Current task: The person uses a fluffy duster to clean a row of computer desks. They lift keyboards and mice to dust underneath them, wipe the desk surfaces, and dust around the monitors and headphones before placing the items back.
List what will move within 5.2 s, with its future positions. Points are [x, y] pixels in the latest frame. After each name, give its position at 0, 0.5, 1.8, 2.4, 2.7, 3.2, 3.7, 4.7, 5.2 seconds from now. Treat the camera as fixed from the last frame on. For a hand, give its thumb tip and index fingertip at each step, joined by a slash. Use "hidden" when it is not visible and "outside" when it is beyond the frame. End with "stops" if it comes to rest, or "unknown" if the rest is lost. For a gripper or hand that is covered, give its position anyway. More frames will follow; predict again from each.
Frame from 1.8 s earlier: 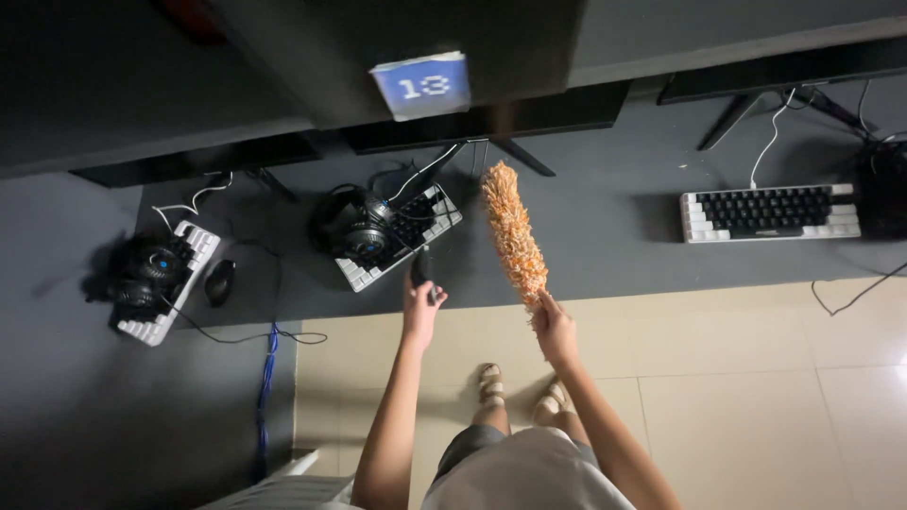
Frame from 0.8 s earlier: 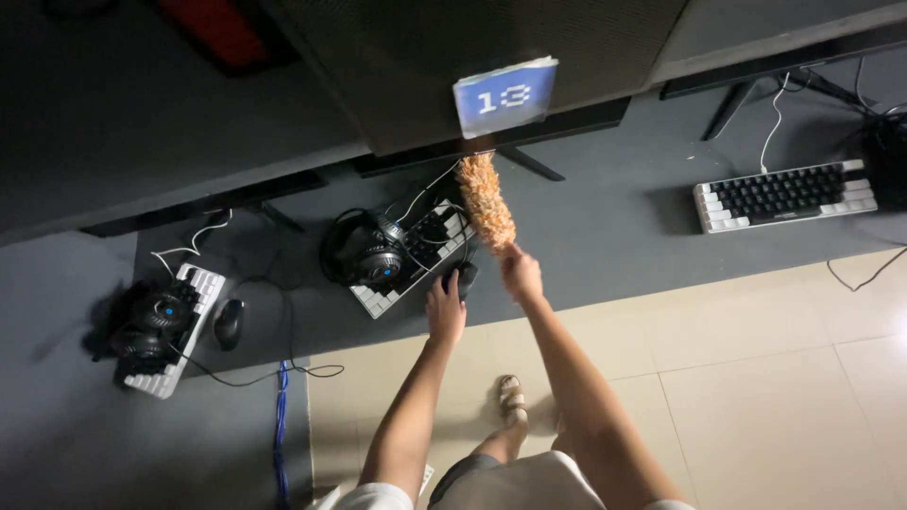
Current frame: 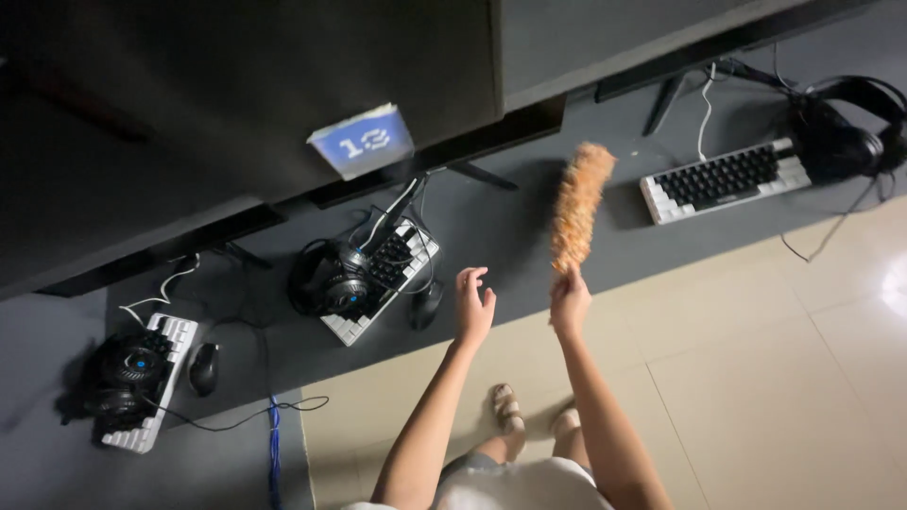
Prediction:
orange fluffy duster: [580, 208] [496, 199] [568, 245] [797, 213] [732, 228] [850, 214] [820, 196] [831, 142] [691, 260]
black and white keyboard: [726, 180] [726, 180] [726, 180] [726, 180] [726, 180] [726, 180] [713, 178] [790, 121] [722, 107]
left hand: [489, 290]/[486, 268] [508, 272]/[506, 255] [575, 267]/[571, 255] [635, 271]/[637, 258] [664, 258]/[666, 246] [685, 228]/[676, 181] [676, 218]/[665, 160] [732, 149]/[766, 172] [697, 171]/[677, 142]
right hand: [567, 272]/[557, 273] [540, 237]/[535, 226] [644, 303]/[640, 280] [796, 295]/[798, 279] [790, 312]/[781, 290] [868, 302]/[870, 282] [868, 284]/[863, 259] [838, 233]/[836, 216] [782, 301]/[766, 284]

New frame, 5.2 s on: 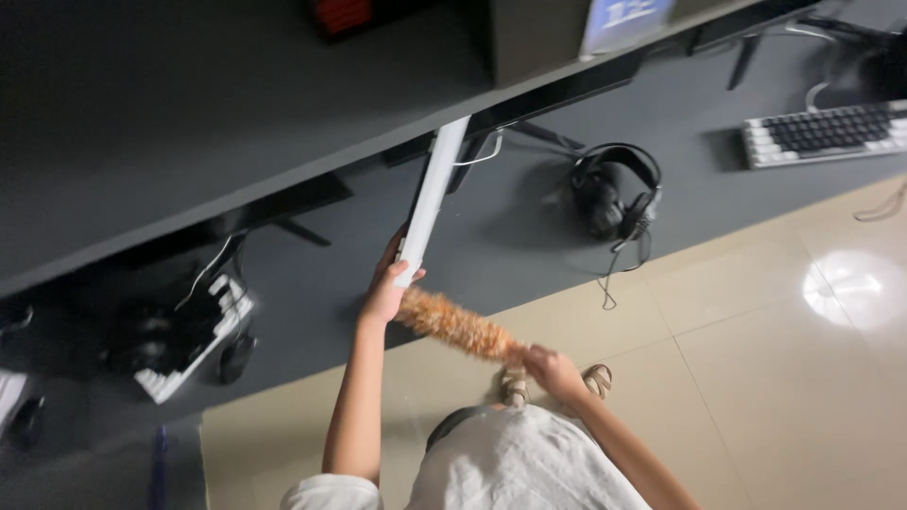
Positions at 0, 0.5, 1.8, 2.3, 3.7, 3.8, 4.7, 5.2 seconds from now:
orange fluffy duster: [456, 326] [424, 248] [508, 185] [486, 197] [555, 244] [561, 243] [548, 254] [608, 288]
black and white keyboard: [431, 201] [443, 220] [429, 253] [435, 263] [426, 273] stops
black headphones with blue lights: [615, 191] [615, 191] [615, 191] [615, 191] [615, 191] [605, 195] [417, 249] [414, 247]
left hand: [405, 262]/[407, 227] [409, 291]/[397, 250] [407, 302]/[382, 269] [402, 313]/[386, 272] [604, 242]/[615, 194] [608, 242]/[614, 201] [462, 267]/[425, 258] [477, 266]/[435, 254]
right hand: [530, 365]/[517, 349] [490, 298]/[479, 280] [521, 234]/[520, 223] [539, 243]/[533, 229] [601, 310]/[597, 292] [610, 311]/[605, 293] [610, 306]/[600, 288] [725, 319]/[695, 295]

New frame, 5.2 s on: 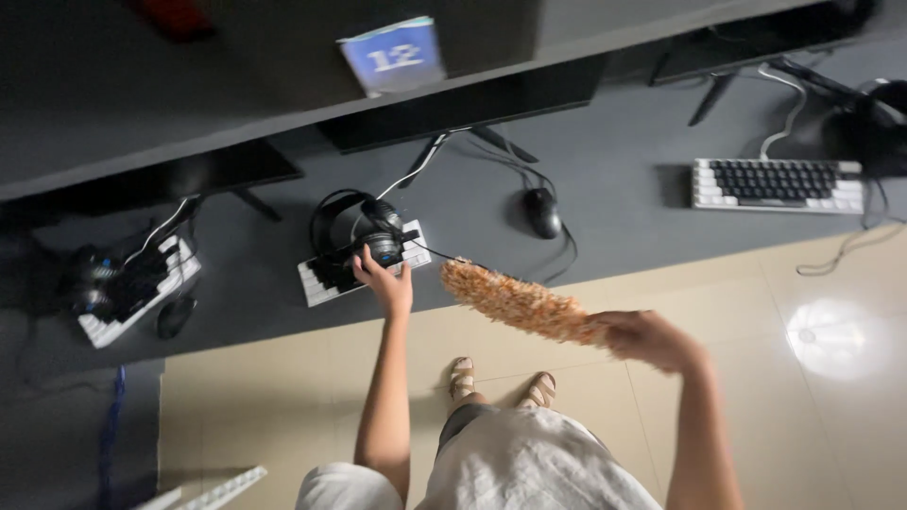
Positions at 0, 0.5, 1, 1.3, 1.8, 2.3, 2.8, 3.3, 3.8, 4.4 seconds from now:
orange fluffy duster: [517, 302] [634, 235] [588, 217] [586, 223] [639, 253] [645, 253] [633, 270] [563, 251] [539, 265] [569, 253]
black wired mouse: [541, 213] [541, 213] [543, 211] [544, 210] [546, 208] [546, 217] [536, 221] [480, 232] [450, 254] [450, 263]
left hand: [407, 261]/[366, 244] [531, 254]/[530, 244] [551, 226]/[534, 195] [552, 227]/[523, 195] [565, 225]/[523, 202] [581, 250]/[552, 207] [549, 257]/[542, 211] [499, 244]/[469, 228] [466, 267]/[439, 239] [508, 261]/[503, 258]
right hand: [616, 348]/[596, 321] [671, 320]/[673, 293] [633, 282]/[626, 264] [642, 269]/[632, 254] [670, 334]/[667, 315] [671, 334]/[667, 318] [662, 355]/[660, 335] [608, 329]/[602, 309] [586, 341]/[579, 321] [596, 343]/[594, 314]

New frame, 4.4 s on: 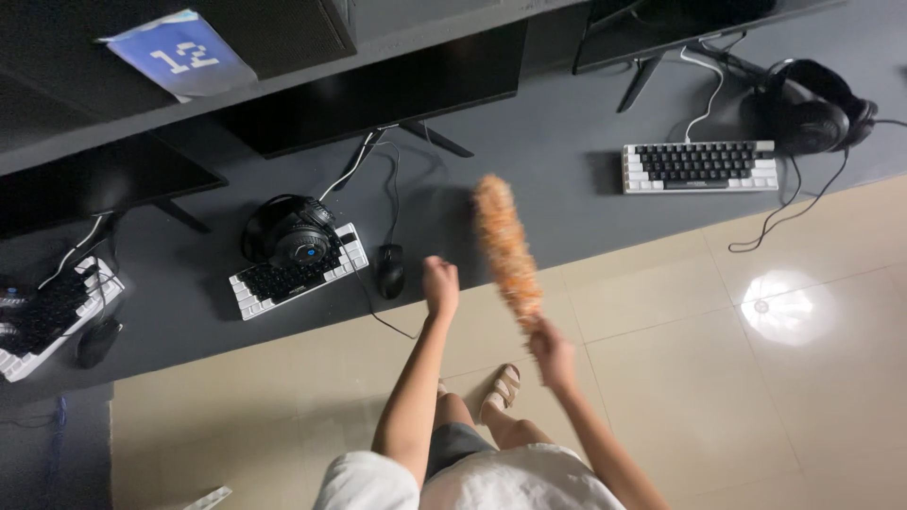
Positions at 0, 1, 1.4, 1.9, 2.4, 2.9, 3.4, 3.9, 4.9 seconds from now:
orange fluffy duster: [507, 252] [418, 180] [564, 199] [467, 146] [567, 123] [542, 235] [631, 246] [783, 204] [808, 208]
left hand: [450, 263]/[445, 261] [418, 280]/[415, 271] [432, 262]/[435, 261] [446, 251]/[435, 239] [517, 252]/[517, 240] [541, 274]/[544, 267] [555, 293]/[560, 287] [620, 246]/[623, 240] [662, 197]/[666, 135]
right hand: [538, 341]/[535, 313] [449, 237]/[445, 224] [537, 267]/[534, 257] [487, 197]/[481, 192] [583, 190]/[576, 194] [604, 289]/[599, 272] [656, 331]/[655, 305] [752, 281]/[756, 266] [833, 298]/[839, 272]

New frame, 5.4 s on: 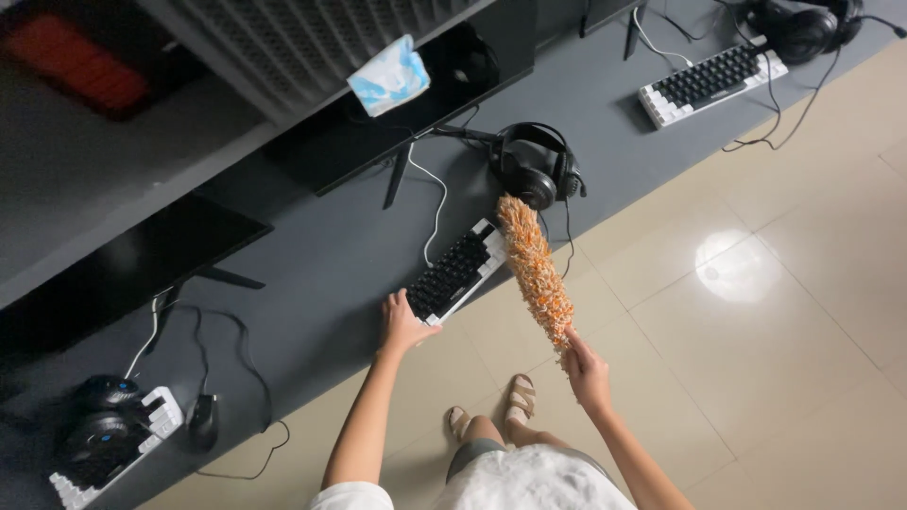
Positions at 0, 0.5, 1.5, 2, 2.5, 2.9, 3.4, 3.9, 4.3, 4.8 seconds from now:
orange fluffy duster: [537, 272] [455, 260] [457, 254] [385, 216] [384, 209] [400, 204] [450, 200] [461, 233] [524, 190] [641, 172]
black and white keyboard: [458, 273] [428, 265] [330, 256] [335, 269] [343, 264] [356, 271] [384, 280] stops
black headset with microphone: [537, 166] [537, 166] [537, 166] [537, 166] [537, 166] [537, 166] [537, 166] [537, 166] [537, 166] [524, 180]
left hand: [437, 328]/[401, 288] [388, 291]/[430, 299] [321, 329]/[322, 293] [323, 330]/[313, 299] [331, 317]/[320, 291] [345, 321]/[329, 294] [366, 332]/[346, 297] [373, 320]/[345, 281] [481, 258]/[470, 226] [542, 220]/[542, 189]
right hand: [571, 351]/[567, 328] [511, 348]/[506, 324] [453, 318]/[455, 311] [409, 262]/[405, 258] [410, 250]/[405, 236] [437, 246]/[433, 231] [475, 264]/[475, 249] [490, 304]/[489, 284] [562, 279]/[558, 254] [683, 251]/[680, 229]

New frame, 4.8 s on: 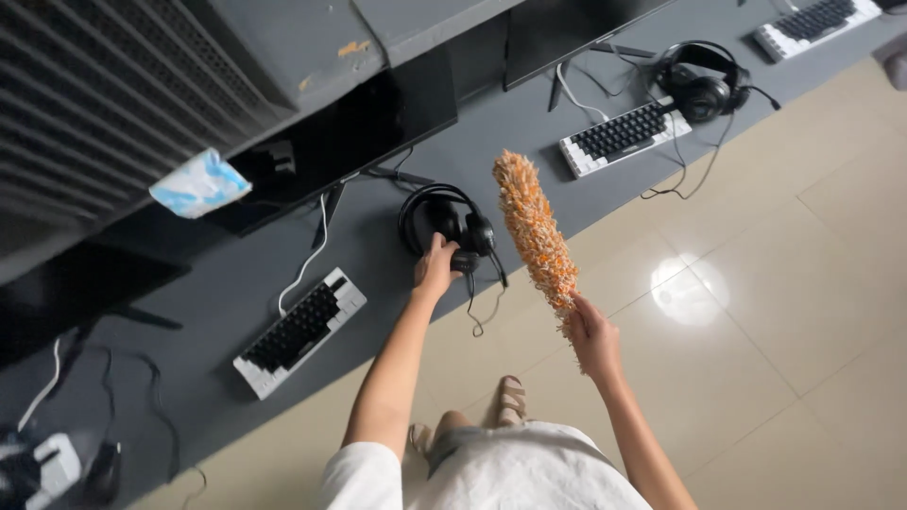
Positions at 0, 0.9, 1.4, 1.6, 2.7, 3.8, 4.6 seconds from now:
orange fluffy duster: [537, 237] [403, 283] [449, 242] [470, 232] [492, 245] [389, 224] [483, 181]
black headset with microphone: [446, 229] [269, 330] stops
black wired mouse: [444, 218] [444, 218] [444, 218] [444, 218] [417, 270] [359, 299] [373, 286]
left hand: [457, 273]/[456, 243] [303, 347]/[272, 334] [420, 299]/[415, 290] [446, 255]/[423, 232] [439, 283]/[404, 269] [387, 299]/[344, 300] [400, 292]/[356, 282]
right hand: [574, 313]/[572, 292] [470, 325]/[460, 308] [502, 302]/[496, 286] [524, 291]/[515, 273] [546, 299]/[539, 285] [439, 263]/[438, 256] [492, 245]/[489, 233]

